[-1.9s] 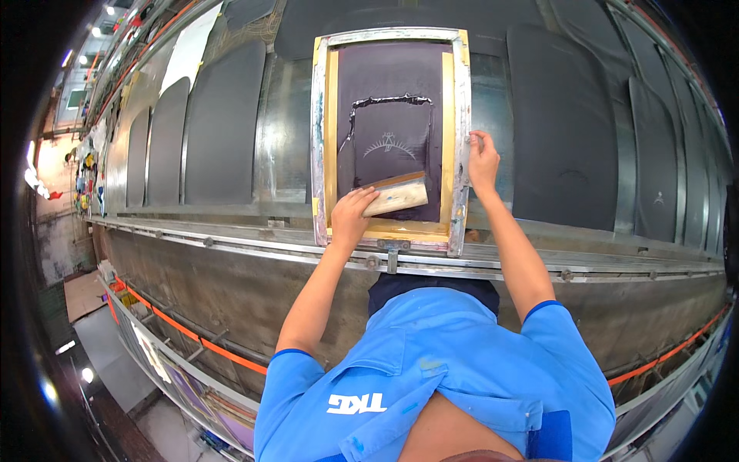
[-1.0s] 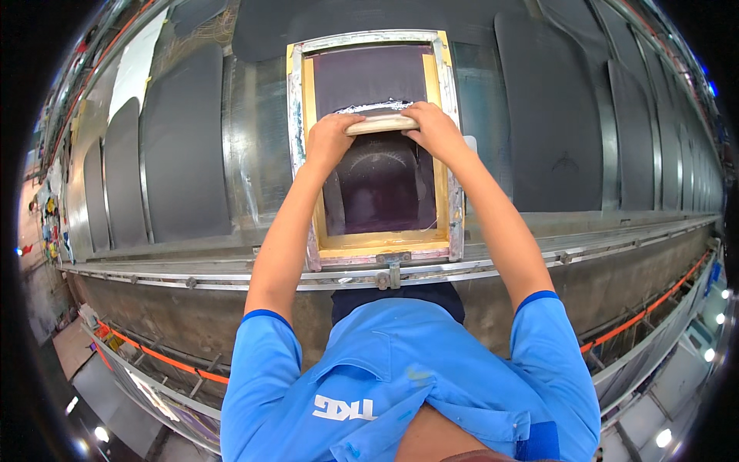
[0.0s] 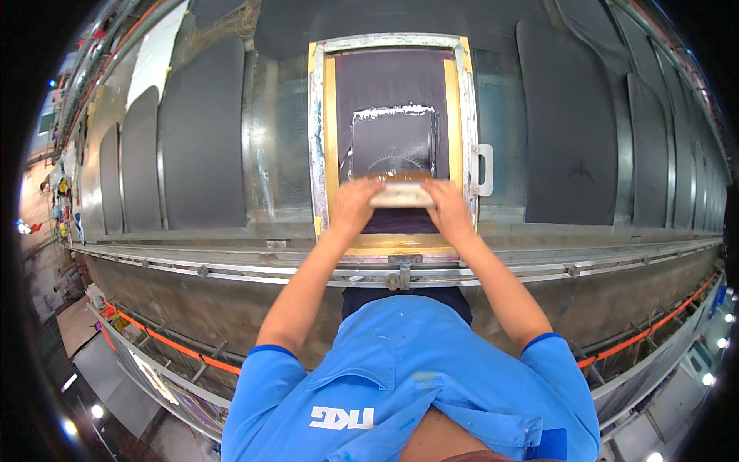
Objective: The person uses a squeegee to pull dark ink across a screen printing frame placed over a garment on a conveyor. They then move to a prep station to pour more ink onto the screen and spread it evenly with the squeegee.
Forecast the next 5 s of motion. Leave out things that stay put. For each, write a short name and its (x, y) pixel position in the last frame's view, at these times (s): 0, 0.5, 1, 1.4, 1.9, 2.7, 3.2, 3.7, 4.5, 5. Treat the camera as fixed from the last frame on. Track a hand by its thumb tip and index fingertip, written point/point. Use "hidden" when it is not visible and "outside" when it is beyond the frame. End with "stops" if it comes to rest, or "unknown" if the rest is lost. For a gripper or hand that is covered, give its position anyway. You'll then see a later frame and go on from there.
metal screen printing frame with purple mesh: (393, 143) (396, 144) (280, 140) (290, 147) (281, 147) (283, 143) (283, 143) (283, 143) (283, 143) (293, 146)
wooden-handled squeegee: (401, 193) (408, 197) (294, 215) (292, 212) (280, 205) (276, 137) (281, 206) (281, 187) (288, 201) (277, 135)
left hand: (367, 196)/(381, 186) (378, 211)/(389, 192) (271, 238)/(274, 219) (272, 234)/(273, 215) (258, 229)/(262, 210) (256, 149)/(263, 134) (256, 213)/(266, 201) (257, 193)/(264, 179) (262, 207)/(271, 195) (258, 151)/(261, 135)
right hand: (429, 206)/(424, 186) (493, 126)/(494, 121) (357, 133)/(362, 127) (359, 139)/(361, 134) (348, 130)/(351, 126) (292, 152)/(296, 115) (303, 212)/(297, 198) (311, 188)/(304, 171) (315, 212)/(310, 194) (358, 136)/(362, 127)

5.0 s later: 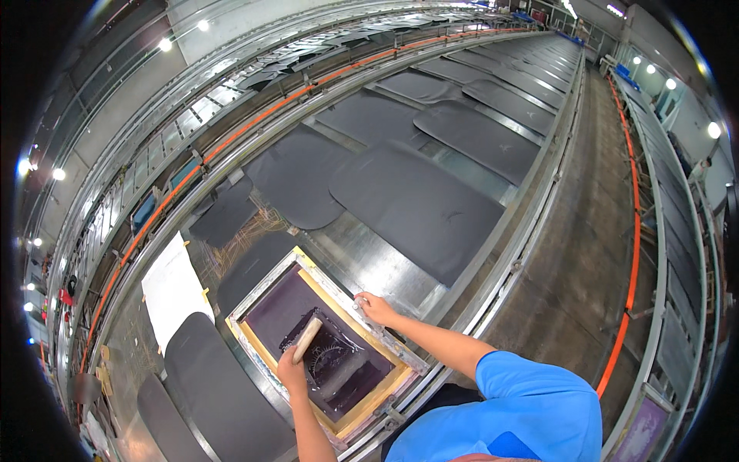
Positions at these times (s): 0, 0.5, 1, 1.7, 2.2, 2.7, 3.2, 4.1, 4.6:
metal screen printing frame with purple mesh: (320, 344) (298, 357) (241, 412) (245, 408) (245, 413) (245, 413) (245, 413) (245, 413) (237, 418)
wooden-handled squeegee: (306, 340) (341, 406) (275, 454) (280, 456) (242, 420) (265, 449) (257, 436) (270, 452) (264, 456)
left hand: (300, 359)/(294, 346) (340, 431)/(331, 413) outside/(267, 460) outside/(267, 461) (234, 433)/(232, 422) (257, 459)/(253, 448) (251, 449)/(246, 438) (264, 461)/(257, 454) outside/(254, 460)
right hand: (357, 302)/(354, 297) (325, 315)/(324, 312) (266, 389)/(267, 386) (273, 379)/(272, 374) (247, 409)/(238, 393) (285, 448)/(269, 439) (277, 433)/(263, 426) (295, 449)/(279, 440) (256, 376)/(262, 369)

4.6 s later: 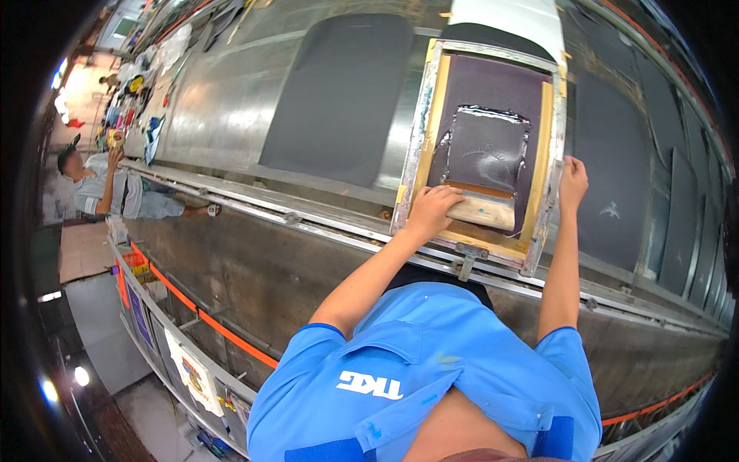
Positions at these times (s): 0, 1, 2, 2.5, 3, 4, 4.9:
metal screen printing frame with purple mesh: (487, 150) (329, 121) (330, 121) (330, 121) (330, 121) (329, 119) (456, 167)
wooden-handled squeegee: (479, 208) (316, 187) (321, 166) (329, 145) (339, 108) (322, 171) (388, 236)
left hand: (446, 215)/(460, 199) (292, 199)/(300, 180) (297, 171)/(308, 157) (303, 148)/(315, 137) (315, 111)/(325, 101) (297, 185)/(306, 165) (370, 232)/(385, 226)
right hand: (566, 157)/(566, 158) (397, 118)/(405, 118) (347, 183)/(344, 162) (353, 162)/(349, 142) (363, 116)/(360, 101) (408, 116)/(411, 118) (564, 238)/(562, 235)

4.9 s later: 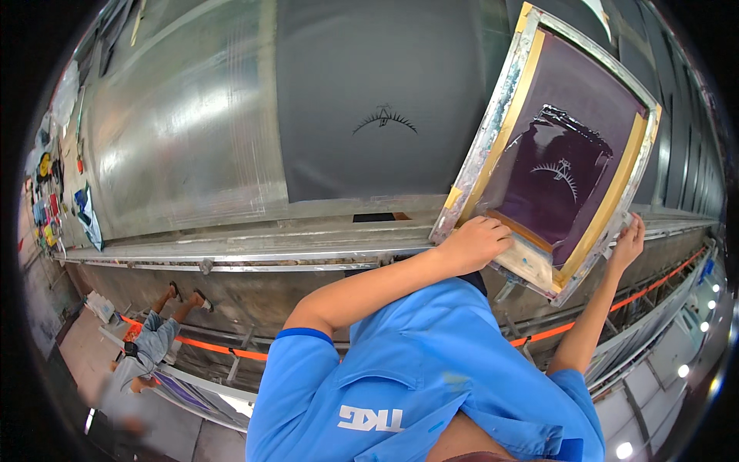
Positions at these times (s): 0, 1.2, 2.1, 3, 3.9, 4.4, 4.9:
metal screen printing frame with purple mesh: (560, 162) (396, 100) (383, 97) stops
wooden-handled squeegee: (520, 254) (305, 158) (378, 69) (408, 160) (370, 195) (348, 116) (367, 167)
left hand: (493, 251)/(510, 242) (321, 188)/(311, 184) (353, 105)/(360, 68) (375, 179)/(390, 159) (330, 218)/(353, 193) (307, 142)/(322, 115) (331, 188)/(349, 165)
right hand: (635, 220)/(631, 213) (503, 102)/(498, 96) (494, 100)/(489, 93) stops

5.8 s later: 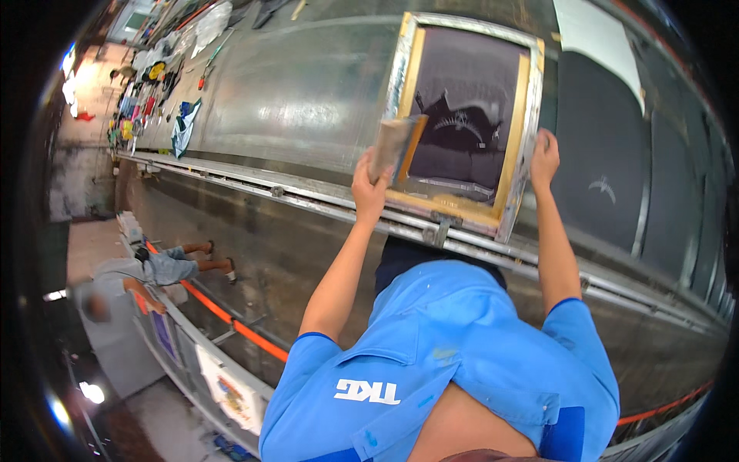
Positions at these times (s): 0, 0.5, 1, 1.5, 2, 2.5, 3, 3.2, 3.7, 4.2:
metal screen printing frame with purple mesh: (462, 118) (439, 78) (229, 131) (193, 197) (182, 213) (162, 212) (154, 204) (148, 197) (140, 192) (128, 177)
wooden-handled squeegee: (396, 149) (366, 125) (216, 194) (201, 267) (199, 257) (168, 243) (162, 235) (156, 229) (148, 225) hidden
left hand: (388, 166)/(375, 156) (349, 131)/(365, 128) (207, 206)/(218, 204) (202, 277)/(206, 271) (194, 267)/(206, 265) (166, 251)/(176, 250) (158, 242)/(165, 241) (152, 234)/(161, 234) (146, 230)/(150, 228) (129, 184)/(133, 185)
right hand: (541, 135)/(543, 131) (571, 95)/(568, 89) (306, 81)/(310, 68) (212, 155)/(213, 150) (190, 161)/(195, 161) (172, 165)/(176, 166) (161, 170)/(164, 169) (152, 167)/(155, 164) (141, 171)/(145, 166) (128, 169)/(130, 167)

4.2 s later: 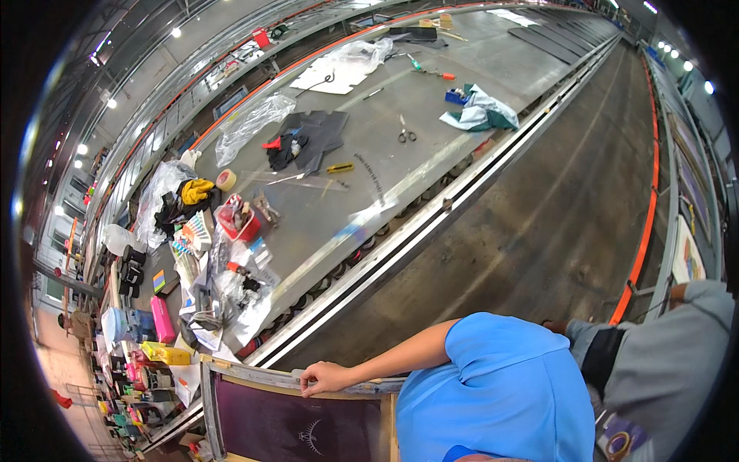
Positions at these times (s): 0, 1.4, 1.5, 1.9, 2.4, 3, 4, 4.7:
metal screen printing frame with purple mesh: (303, 427) outside outside outside outside outside outside (134, 456)
left hand: (312, 445)/(320, 444) outside outside outside outside outside outside outside
right hand: (304, 396)/(305, 389) outside outside outside outside outside outside (134, 454)/(135, 454)

